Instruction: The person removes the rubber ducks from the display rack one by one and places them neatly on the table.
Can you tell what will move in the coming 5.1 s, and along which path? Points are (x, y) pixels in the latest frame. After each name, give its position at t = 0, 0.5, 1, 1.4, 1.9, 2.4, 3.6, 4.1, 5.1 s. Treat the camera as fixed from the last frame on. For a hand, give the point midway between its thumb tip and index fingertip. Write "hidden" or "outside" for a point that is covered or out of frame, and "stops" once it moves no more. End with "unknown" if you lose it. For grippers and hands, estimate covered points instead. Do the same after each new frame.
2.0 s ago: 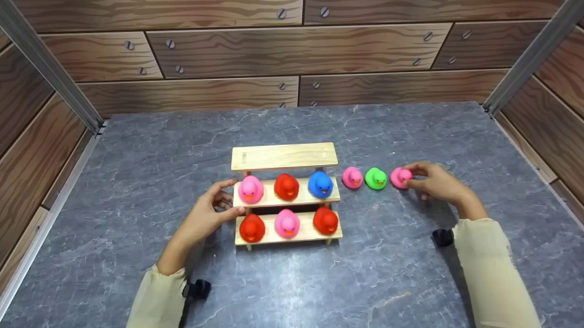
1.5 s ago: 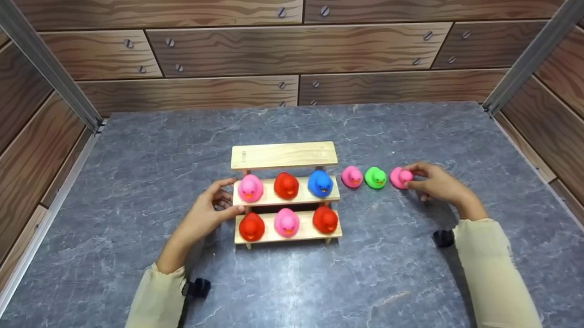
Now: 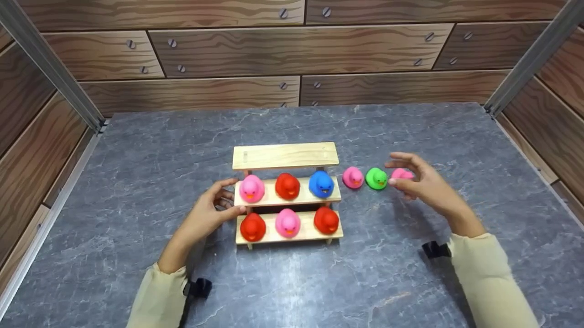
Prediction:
blue rubber duck: (321, 185) (321, 185) (321, 185) (321, 185) (321, 185) (321, 184) (327, 183) (342, 181) (355, 190)
right hand: (394, 173) (374, 178) (357, 182) (344, 186) (333, 190) (332, 190) (339, 190) (353, 189) (365, 196)

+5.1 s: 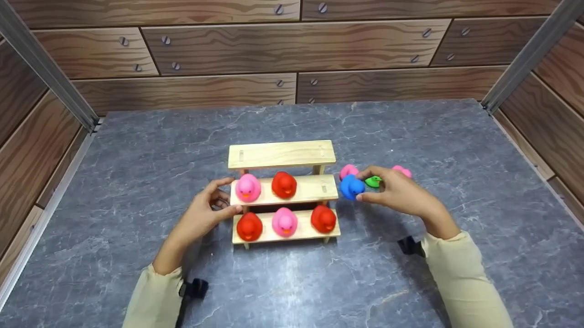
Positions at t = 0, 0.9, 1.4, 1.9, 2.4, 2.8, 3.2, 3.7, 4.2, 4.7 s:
blue rubber duck: (352, 188) (355, 196) stops
right hand: (362, 194) (366, 200) (365, 205) (365, 205) (365, 199) (361, 196) (352, 192) (338, 187) (319, 189) (306, 192)

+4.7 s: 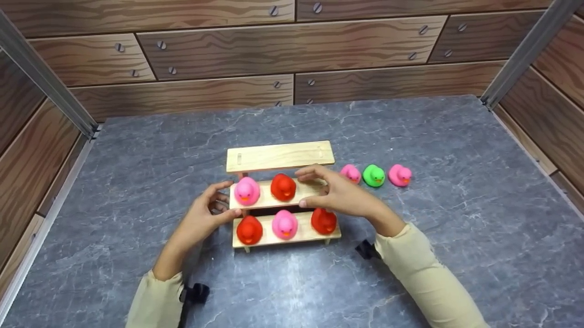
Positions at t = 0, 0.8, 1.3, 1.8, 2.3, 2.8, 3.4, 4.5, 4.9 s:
red rubber duck: (283, 188) (283, 188) (280, 189) (295, 185) (325, 184) (347, 185) (368, 191) (380, 197) (383, 199)
right hand: (305, 194) (293, 195) (291, 192) (306, 189) (335, 188) (357, 188) (376, 196) (389, 200) (391, 202)

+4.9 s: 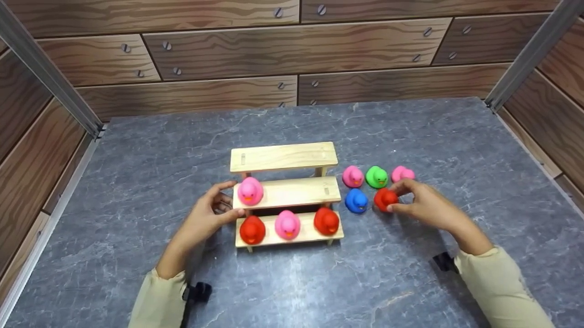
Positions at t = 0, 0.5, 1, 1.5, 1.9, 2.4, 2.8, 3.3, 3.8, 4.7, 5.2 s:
right hand: (394, 203) (394, 205) (392, 205) (393, 203) (388, 197) (381, 196) (367, 198) (337, 202) (313, 200) (283, 197) (274, 198)

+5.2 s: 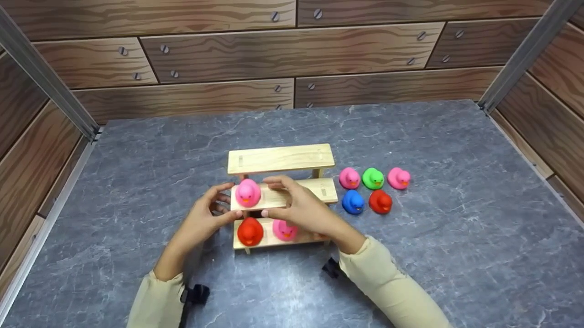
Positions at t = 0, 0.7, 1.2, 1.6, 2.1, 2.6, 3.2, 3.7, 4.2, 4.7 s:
pink rubber duck: (247, 193) (247, 193) (248, 193) (249, 194) (264, 191) (284, 187) (320, 182) (349, 183) (381, 184) (406, 184)
right hand: (271, 199) (258, 199) (254, 198) (256, 197) (269, 195) (291, 192) (328, 188) (357, 188) (386, 188) (411, 187)

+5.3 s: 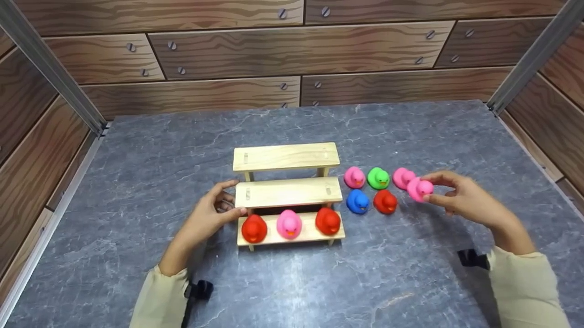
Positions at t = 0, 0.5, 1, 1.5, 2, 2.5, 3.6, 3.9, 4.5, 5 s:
pink rubber duck: (420, 190) (419, 198) (417, 201) stops
right hand: (425, 194) (424, 202) (422, 205) (422, 207) (423, 197) (403, 200) (359, 218) (349, 223) (341, 226) (336, 224)

